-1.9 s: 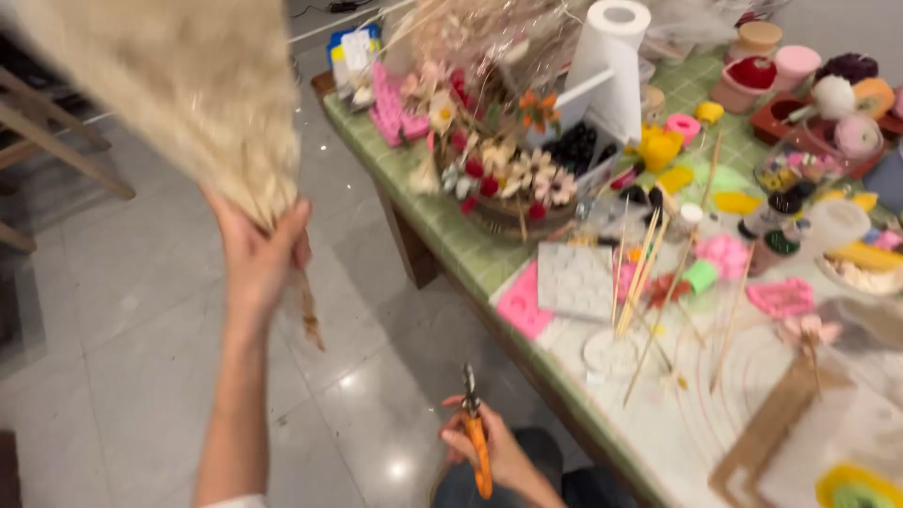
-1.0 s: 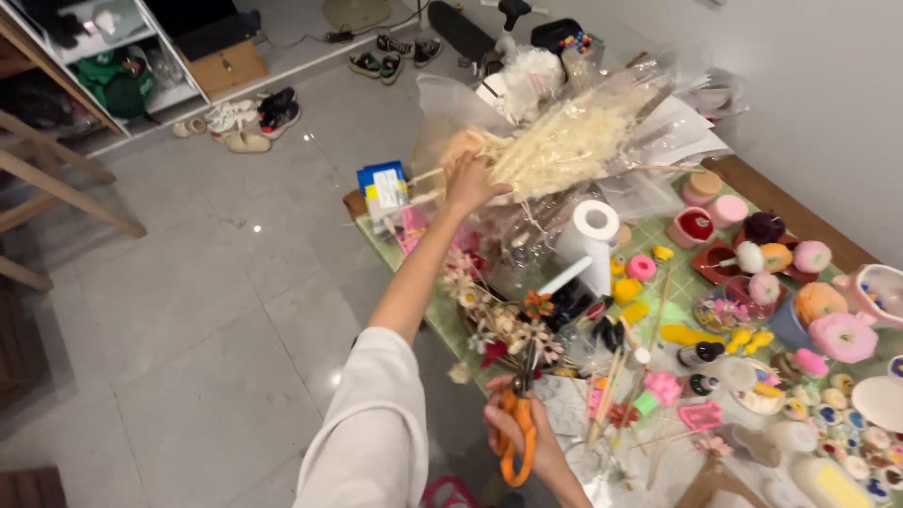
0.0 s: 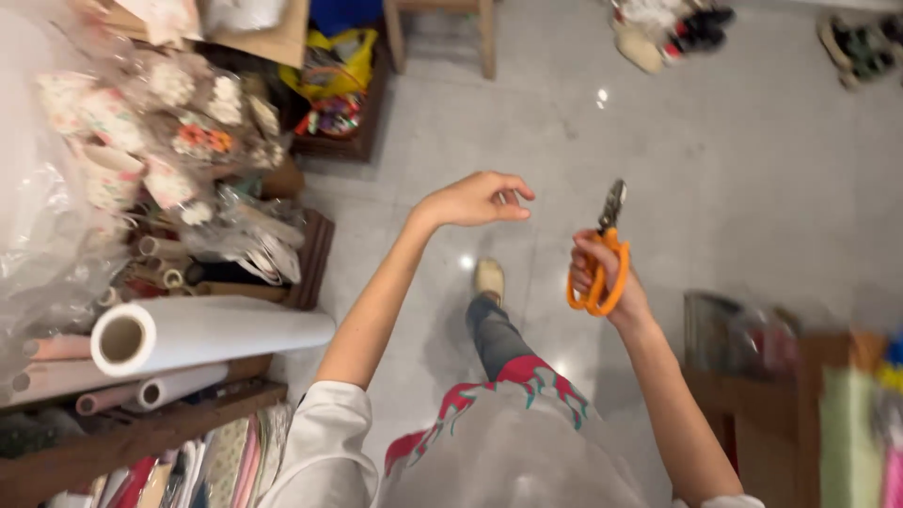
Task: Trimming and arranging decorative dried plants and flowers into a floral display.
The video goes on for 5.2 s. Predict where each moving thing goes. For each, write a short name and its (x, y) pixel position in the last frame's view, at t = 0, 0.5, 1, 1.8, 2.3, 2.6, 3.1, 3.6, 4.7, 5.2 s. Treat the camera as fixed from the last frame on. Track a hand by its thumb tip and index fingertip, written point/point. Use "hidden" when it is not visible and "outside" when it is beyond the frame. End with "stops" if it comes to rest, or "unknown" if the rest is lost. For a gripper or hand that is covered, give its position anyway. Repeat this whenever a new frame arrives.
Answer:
orange-handled scissors: (602, 257) (499, 199) (446, 168) (419, 149) (508, 197) (504, 225) (467, 219) (492, 231) outside outside
fluffy white dried branch: hidden outside outside outside (548, 38) (540, 74) (446, 78) (484, 86) outside outside
clear plastic sleeve: hidden hidden outside outside (491, 23) (498, 65) (403, 74) (436, 71) outside outside
wrapped dense cream plant bundle: hidden hidden hidden outside outside outside (187, 23) (189, 6) outside outside
left hand: (527, 217)/(530, 202) (329, 134)/(324, 127) (288, 91)/(279, 91) (326, 116)/(324, 125) (433, 147)/(427, 144) (347, 104)/(340, 94) (327, 145)/(274, 163) (343, 158)/(330, 152) (636, 487)/(659, 477) outside
right hand: (582, 240)/(579, 239) (478, 187)/(481, 191) (427, 154)/(429, 158) (390, 147)/(412, 137) (480, 185)/(507, 176) (483, 221)/(498, 204) (446, 222)/(452, 190) (474, 231)/(482, 203) outside outside

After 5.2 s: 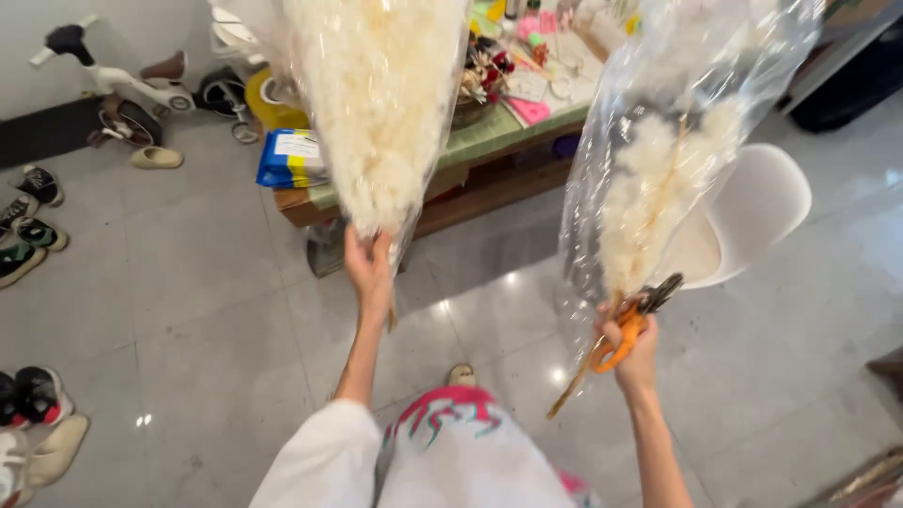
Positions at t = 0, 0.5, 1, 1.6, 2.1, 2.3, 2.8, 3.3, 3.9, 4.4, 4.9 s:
orange-handled scissors: (629, 327) (668, 161) (644, 52) (612, 39) (598, 89) (599, 96) (601, 32) (596, 66) (652, 86) (722, 110) (789, 129)
fluffy white dried branch: (660, 198) (656, 40) outside outside (528, 24) (530, 20) (580, 22) (563, 0) (557, 76) (656, 92) (721, 68)
clear plastic sleeve: (670, 162) (650, 39) outside outside (489, 30) (474, 46) (527, 47) (512, 16) (531, 117) (582, 141) (653, 107)
wrapped dense cream plant bundle: (381, 99) outside outside outside outside hidden hidden hidden hidden hidden hidden
left hand: (386, 228)/(377, 214) (429, 63)/(410, 49) outside (375, 14)/outside outside (568, 25)/(545, 28) (566, 7)/(551, 14) (583, 26)/(576, 25) (603, 132)/(574, 117) (682, 93)/(676, 74) (750, 42)/(747, 36)
right hand: (608, 318)/(626, 303) (645, 168)/(660, 148) (624, 69)/(633, 47) (597, 55)/(597, 31) (582, 95)/(587, 77) (587, 103)/(589, 87) (590, 50)/(588, 15) (586, 76)/(586, 57) (645, 99)/(645, 84) (713, 122)/(707, 106) (778, 135)/(776, 124)

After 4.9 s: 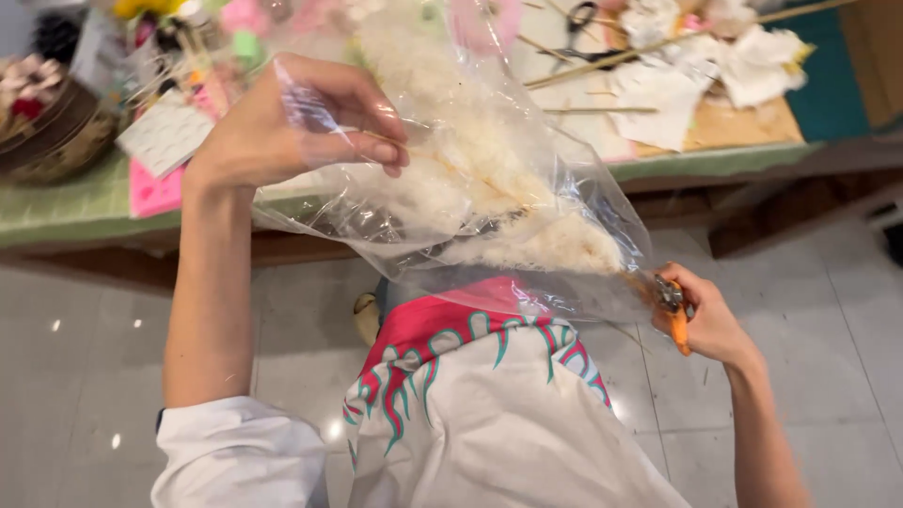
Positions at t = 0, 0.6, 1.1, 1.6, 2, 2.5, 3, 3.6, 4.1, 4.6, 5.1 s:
orange-handled scissors: (676, 312) (816, 384) (810, 469) (788, 399) (761, 268) (801, 218) (861, 169) (857, 67) (723, 56) (713, 59) (726, 99)
fluffy white dried branch: (473, 176) hidden hidden hidden hidden outside (749, 16) (712, 6) (677, 1) stops
clear plastic sleeve: (466, 198) (681, 221) (791, 293) (649, 340) stops
fluffy white sprig: hidden hidden hidden hidden hidden hidden hidden hidden hidden outside (610, 74)
right hand: (657, 315)/(654, 294) (787, 379)/(808, 364) (788, 461)/(802, 448) (770, 383)/(781, 382) (723, 260)/(745, 247) (764, 203)/(786, 190) (824, 169)/(854, 151) (836, 92)/(859, 33) (705, 64)/(741, 36) (702, 58)/(718, 36) (686, 98)/(694, 78)

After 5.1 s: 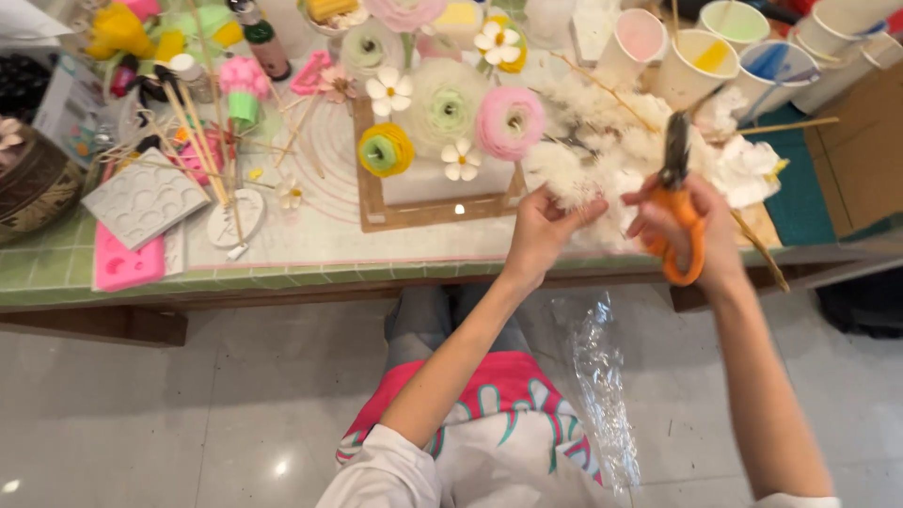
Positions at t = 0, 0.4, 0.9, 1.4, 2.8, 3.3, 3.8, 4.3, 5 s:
orange-handled scissors: (674, 209) (663, 232) (665, 214) (648, 208) (621, 208) (624, 200) stops
fluffy white sprig: (571, 181) (617, 208) (604, 196) (583, 186) (588, 193) (569, 222) stops
small white tuft: hidden hidden hidden hidden hidden (579, 167) (514, 201) (511, 202) (501, 200)
left hand: (599, 207)/(595, 187) (634, 213)/(632, 199) (605, 169)/(597, 163) (582, 161)/(570, 156) (597, 149)/(587, 137) (580, 184)/(573, 177) (503, 220)/(497, 208) (497, 221)/(491, 210) (490, 215)/(485, 210)
right hand: (640, 208)/(647, 189) (621, 234)/(642, 208) (627, 220)/(646, 193) (652, 214)/(658, 188) (621, 221)/(631, 187) (598, 212)/(597, 197) (517, 216)/(526, 208) (511, 220)/(507, 206) (498, 220)/(499, 211)

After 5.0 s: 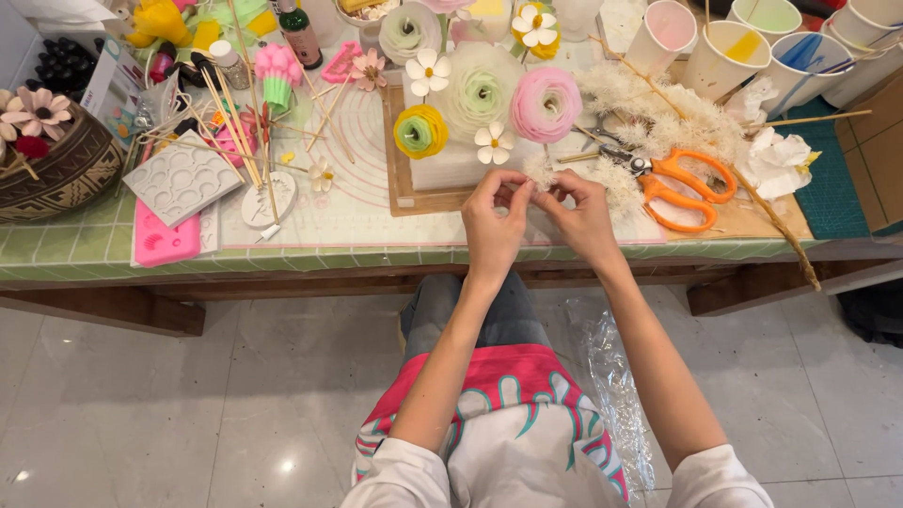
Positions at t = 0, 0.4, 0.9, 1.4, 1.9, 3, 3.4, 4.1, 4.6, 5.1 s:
fluffy white sprig: (615, 183) (615, 183) (615, 183) (615, 183) (615, 183) (615, 183) (615, 183) (615, 183) (615, 183) (646, 188)
small white tuft: (539, 172) (571, 138) (556, 151) (553, 154) (537, 150) (542, 153) hidden hidden hidden hidden
left hand: (530, 183)/(525, 180) (504, 186)/(503, 183) (503, 187)/(502, 183) (505, 190)/(504, 187) (504, 189)/(503, 186) (503, 190)/(502, 188) (496, 184)/(495, 179) (537, 163)/(532, 147) (575, 187)/(582, 174) (603, 186)/(618, 167)
right hand: (534, 194)/(535, 186) (550, 149)/(548, 146) (527, 137)/(529, 134) (524, 138)/(530, 128) (513, 145)/(523, 132) (516, 150)/(523, 137) (568, 130)/(557, 119) (584, 143)/(575, 131) (700, 216)/(701, 176) (684, 199)/(686, 148)

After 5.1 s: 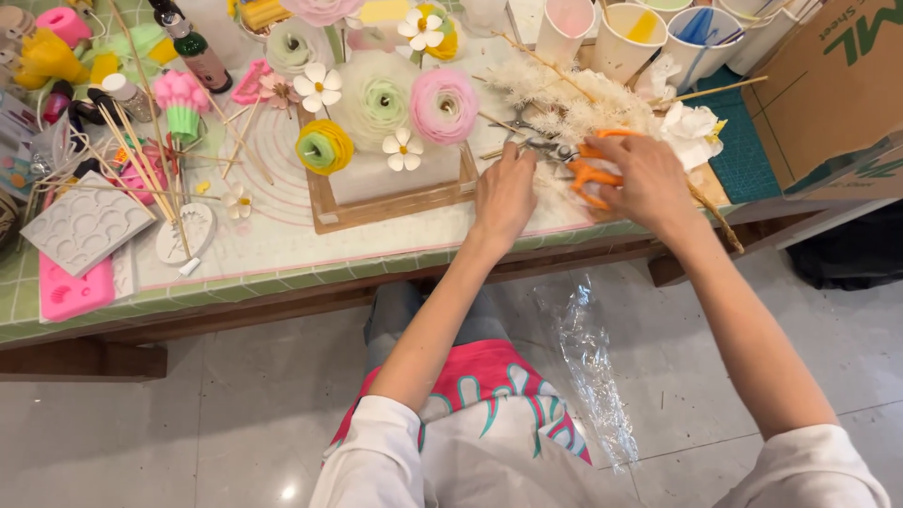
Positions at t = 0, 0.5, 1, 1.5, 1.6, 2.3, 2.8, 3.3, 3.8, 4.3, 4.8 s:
orange-handled scissors: (593, 167) (628, 181) (619, 176) (616, 176) (614, 177) (615, 179) (588, 178) (602, 207) stops
fluffy white sprig: (553, 183) (550, 169) (548, 168) (553, 170) (555, 170) (557, 171) (528, 187) stops
small white tuft: hidden hidden hidden hidden hidden hidden (483, 175) (420, 242) (402, 191) (403, 179) (422, 190)
left hand: (518, 184)/(530, 163) (519, 173)/(529, 166) (534, 158)/(535, 134) (549, 156)/(540, 158) (544, 155)/(539, 155) (543, 159)/(540, 159) (493, 189)/(495, 191) (425, 242)/(420, 247) (397, 222)/(383, 207) (387, 198)/(382, 192) (393, 206)/(397, 198)
right hand: (595, 188)/(590, 139) (640, 210)/(633, 154) (627, 200)/(621, 152) (628, 191)/(619, 152) (626, 193)/(618, 154) (619, 196)/(619, 156) (594, 200)/(598, 150) (446, 244)/(439, 224) (419, 215)/(421, 207) (401, 201)/(403, 196) (423, 214)/(426, 203)

